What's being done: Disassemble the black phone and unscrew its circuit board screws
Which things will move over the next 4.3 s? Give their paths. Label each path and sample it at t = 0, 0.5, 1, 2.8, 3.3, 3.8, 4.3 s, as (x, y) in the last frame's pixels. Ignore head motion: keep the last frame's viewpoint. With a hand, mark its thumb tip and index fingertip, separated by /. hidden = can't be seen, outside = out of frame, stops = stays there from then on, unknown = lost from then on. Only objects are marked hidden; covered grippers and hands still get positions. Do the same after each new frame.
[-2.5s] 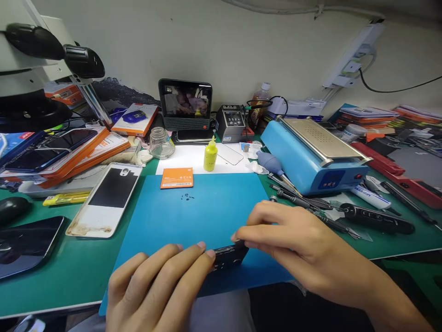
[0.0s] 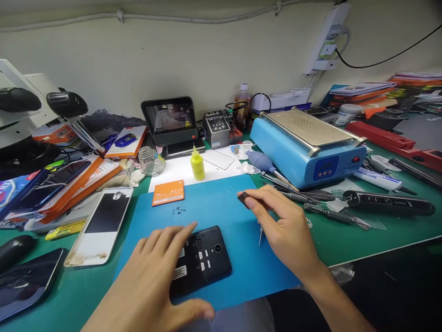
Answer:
black phone: (193, 262) (199, 255) (208, 254) (138, 299) (137, 299) (153, 292) (181, 283)
small metal pry blade: (244, 198) (253, 198) (241, 221) hidden hidden hidden hidden
left hand: (197, 279)/(196, 225) (192, 266)/(202, 215) (207, 230)/(205, 199) (137, 295)/(156, 270) (134, 291)/(157, 270) (144, 285)/(167, 266) (187, 283)/(166, 264)
right hand: (247, 198)/(239, 198) (258, 199)/(247, 197) (241, 218)/(230, 217) (153, 308)/(151, 284) unknown

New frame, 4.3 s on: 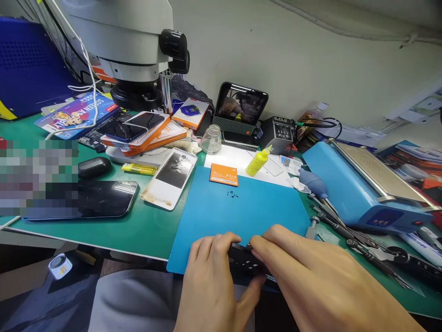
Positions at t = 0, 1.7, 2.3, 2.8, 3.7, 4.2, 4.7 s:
black phone: (245, 261) (243, 263) (247, 270) (250, 263) (255, 261) (248, 258) (252, 261)
small metal pry blade: hidden hidden (247, 256) (247, 247) (244, 240) (265, 228) (281, 219)
left hand: (244, 263)/(237, 241) (239, 254)/(236, 253) (242, 258)/(237, 254) (242, 254)/(237, 246) (241, 253)/(234, 241) (240, 253)/(234, 239) (227, 248)/(219, 212)
right hand: (274, 251)/(251, 254) (254, 272)/(247, 255) (265, 248)/(261, 274) (257, 241)/(262, 264) (249, 237)/(242, 253) (272, 243)/(253, 249) (290, 213)/(281, 199)

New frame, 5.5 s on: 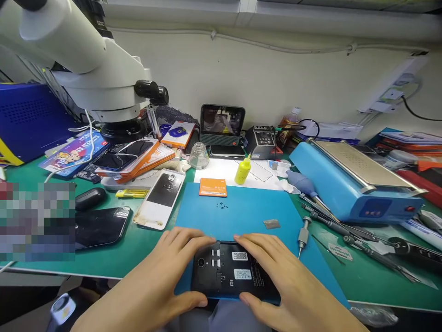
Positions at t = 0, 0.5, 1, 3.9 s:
black phone: (230, 270) (229, 263) (227, 265) (240, 254)
left hand: (194, 291)/(216, 245) (184, 287)/(210, 248) (186, 284)/(210, 249) (245, 260)/(206, 197)
right hand: (247, 287)/(234, 239) (244, 278)/(232, 235) (230, 290)/(220, 228) unknown

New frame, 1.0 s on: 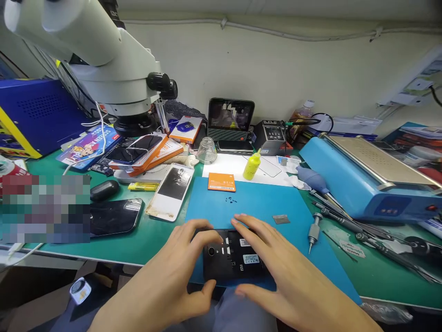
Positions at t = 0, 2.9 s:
black phone: (238, 257) (255, 246)
left hand: (198, 273)/(222, 241) (259, 252)/(220, 190)

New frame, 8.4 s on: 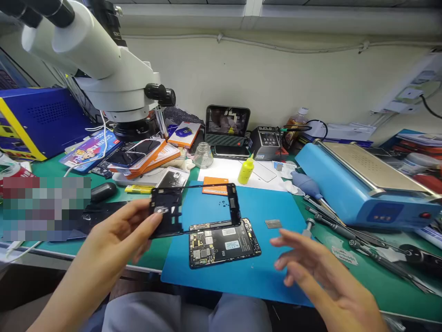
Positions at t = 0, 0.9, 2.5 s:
black phone: (224, 243) (224, 243) (213, 218)
black phone midframe: (195, 208) (274, 203) (277, 207)
left hand: (165, 211)/(157, 208) (258, 197)/(253, 197) (188, 188)/(199, 175)
right hand: (295, 247)/(285, 228) (311, 227)/(293, 225) (312, 225)/(313, 213)

